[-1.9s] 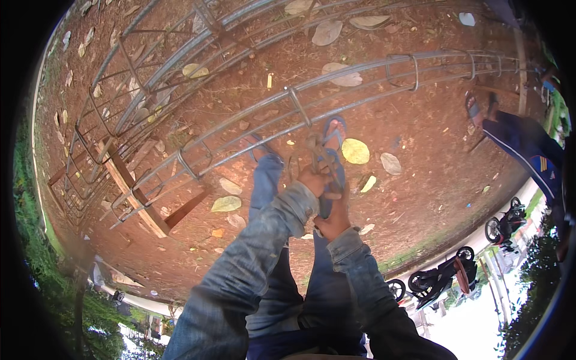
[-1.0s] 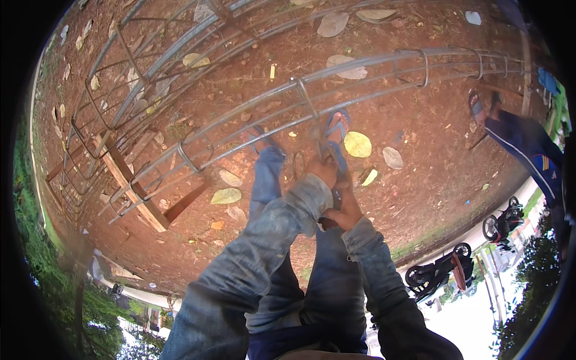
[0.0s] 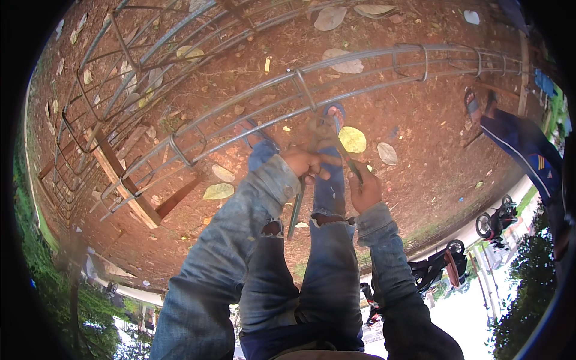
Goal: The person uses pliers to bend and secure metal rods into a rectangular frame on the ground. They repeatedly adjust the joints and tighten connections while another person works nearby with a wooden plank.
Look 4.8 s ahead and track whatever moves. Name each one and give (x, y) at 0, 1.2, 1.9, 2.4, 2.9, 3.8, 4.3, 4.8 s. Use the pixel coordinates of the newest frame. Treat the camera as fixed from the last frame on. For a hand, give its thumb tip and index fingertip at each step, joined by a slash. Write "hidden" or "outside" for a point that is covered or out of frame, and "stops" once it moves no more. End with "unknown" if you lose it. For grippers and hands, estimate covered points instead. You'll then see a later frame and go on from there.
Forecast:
long metal pliers with green handles: (335, 160) (346, 172) (370, 125) (338, 164) (339, 154) (350, 161) (336, 164) (349, 176)
small coil of tie wire: (295, 159) (295, 159) (295, 159) (295, 159) (295, 159) (295, 159) (313, 191) (327, 217)
left hand: (318, 168)/(333, 149) (348, 150)/(347, 145) (370, 100)/(361, 108) (349, 171)/(351, 165) (365, 153)/(348, 158) (369, 157)/(362, 160) (346, 157)/(340, 158) (342, 208)/(325, 196)
right hand: (349, 174)/(354, 159) (352, 211)/(365, 184) (402, 137)/(400, 124) (351, 215)/(340, 220) (341, 203)/(343, 193) (356, 213)/(343, 209) (341, 219)/(334, 208) (359, 206)/(366, 193)

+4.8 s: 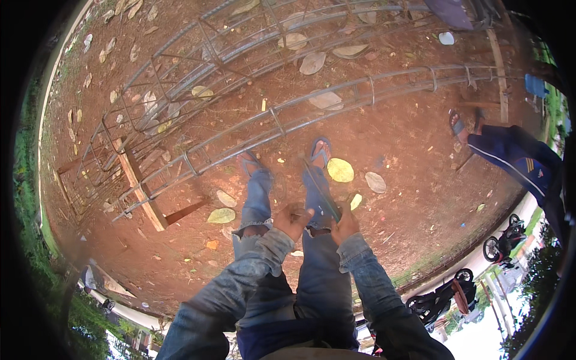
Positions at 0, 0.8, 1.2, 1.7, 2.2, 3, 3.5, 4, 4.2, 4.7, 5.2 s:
long metal pliers with green handles: (322, 191) (420, 171) (433, 84) (446, 86) stops
small coil of tie wire: (293, 214) (405, 156) (463, 152) (459, 116) (421, 124) (377, 106) (388, 103) stops
left hand: (312, 213)/(301, 206) (348, 120)/(357, 131) (406, 148)/(406, 152) (404, 118)/(412, 123) (375, 131)/(379, 134) (363, 111)/(357, 102) (369, 112)/(358, 105) (371, 109)/(367, 89) (370, 108)/(370, 95) (369, 108)/(372, 102) (367, 113)/(369, 101)
right hand: (333, 218)/(338, 205) (424, 207)/(420, 194) (437, 109)/(440, 101) (419, 148)/(412, 138) (419, 147)/(419, 132) (396, 145)/(390, 143) (366, 112)/(362, 108) (366, 106)/(362, 101) (367, 109)/(364, 104) (366, 116)/(366, 110) (365, 117)/(365, 112)

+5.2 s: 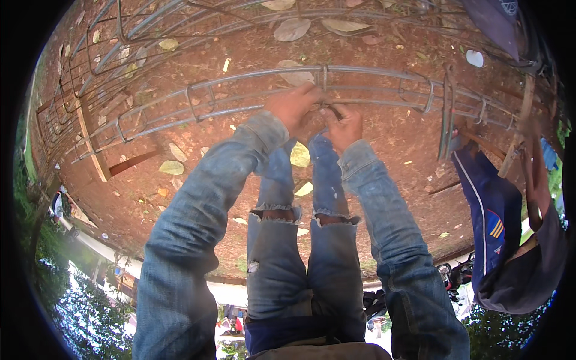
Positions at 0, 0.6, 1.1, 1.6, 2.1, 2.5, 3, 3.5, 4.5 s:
long metal pliers with green handles: (446, 112) (446, 112) (446, 112) (446, 112) (446, 112) (446, 112) (446, 112) (446, 112) (443, 149)
small coil of tie wire: (333, 112) (331, 112) (331, 111) (335, 120) (323, 85) (354, 105) hidden hidden (345, 206)
left hand: (316, 111)/(324, 96) (311, 101)/(308, 61) (317, 118)/(316, 84) (310, 120)/(327, 100) (314, 109)/(313, 81) (324, 112)/(323, 99) (322, 112)/(325, 103) (322, 110)/(321, 105) (359, 204)/(354, 188)
right hand: (321, 112)/(324, 105) (319, 109)/(324, 102) (321, 108)/(321, 103) (325, 115)/(327, 112) (328, 94)/(334, 89) (343, 102)/(347, 105) (343, 95)/(347, 92) (338, 117)/(341, 117) (411, 180)/(419, 170)

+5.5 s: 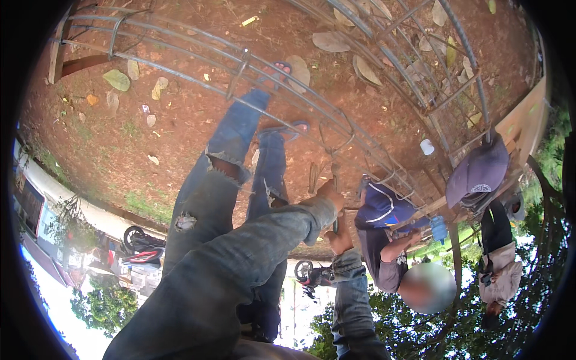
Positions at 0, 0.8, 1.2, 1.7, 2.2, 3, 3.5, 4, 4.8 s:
long metal pliers with green handles: (337, 193) (331, 192) (332, 190) (330, 194) (294, 175) (308, 187) (329, 175) (301, 193) (310, 195)
left hand: (342, 195)/(339, 186) (338, 187)/(341, 185) (339, 187)/(343, 184) (335, 188)/(338, 185) (306, 180)/(299, 177) (316, 175)/(313, 174) (337, 156)/(336, 155) (315, 177)/(308, 183) (323, 190)/(317, 192)
right hand: (326, 234)/(334, 206) (328, 226)/(343, 203) (330, 226)/(343, 210) (327, 232)/(333, 223) (261, 194)/(265, 187) (282, 209)/(276, 204) (331, 196)/(341, 182) (267, 221)/(257, 213) (296, 232)/(281, 231)

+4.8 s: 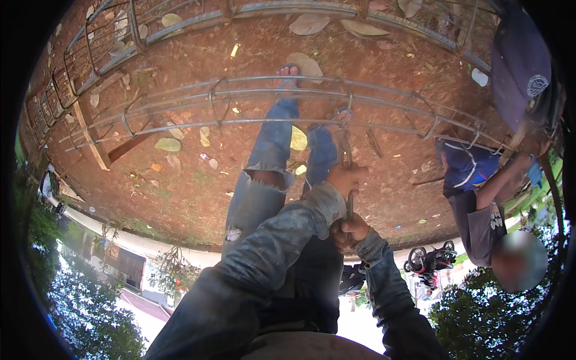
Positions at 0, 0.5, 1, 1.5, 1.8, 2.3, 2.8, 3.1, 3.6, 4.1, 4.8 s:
long metal pliers with green handles: (347, 180) (345, 188) (375, 199) (462, 198) (461, 207) (474, 140) (476, 144) stops
small coil of tie wire: (373, 142) (360, 159) (347, 176) (472, 194) (476, 149) (415, 172) (400, 183) (396, 169) (392, 186) (404, 149) (407, 134)
left hand: (365, 170)/(362, 174) (359, 166)/(352, 170) (362, 170)/(358, 161) (488, 193)/(491, 186) (494, 157)/(491, 149) (423, 183)/(424, 183) (408, 189)/(405, 191) (400, 174)/(401, 172) (407, 138)/(411, 117) (410, 133)/(410, 120) (415, 144)/(401, 124)
right hand: (346, 223)/(334, 226) (339, 230)/(328, 215) (373, 228)/(374, 219) (447, 230)/(450, 210) (445, 244)/(445, 228) (462, 157)/(472, 153) (419, 191)/(420, 181) (416, 185)/(411, 181) (404, 169)/(399, 169) (410, 148)/(403, 143) (414, 129)/(413, 121)

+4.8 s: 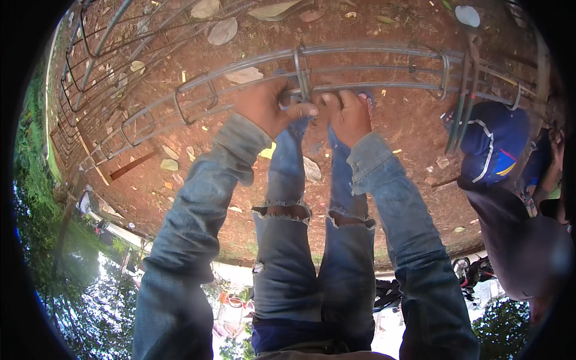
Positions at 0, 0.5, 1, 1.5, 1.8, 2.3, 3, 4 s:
small coil of tie wire: (331, 103) (341, 94) (337, 87) (340, 96) (331, 104) (340, 114) (354, 80) (332, 143)
left hand: (315, 111)/(294, 91) (313, 110)/(295, 87) (286, 93)/(278, 82) (298, 74)/(299, 77) (294, 78)/(294, 73) (294, 97)/(296, 82) (311, 106)/(313, 91) (322, 107)/(339, 88)
right hand: (323, 91)/(319, 80) (327, 89)/(323, 80) (323, 82)/(313, 72) (329, 91)/(320, 81) (323, 99)/(315, 92) (327, 111)/(325, 104) (316, 92)/(329, 93) (319, 142)/(321, 133)

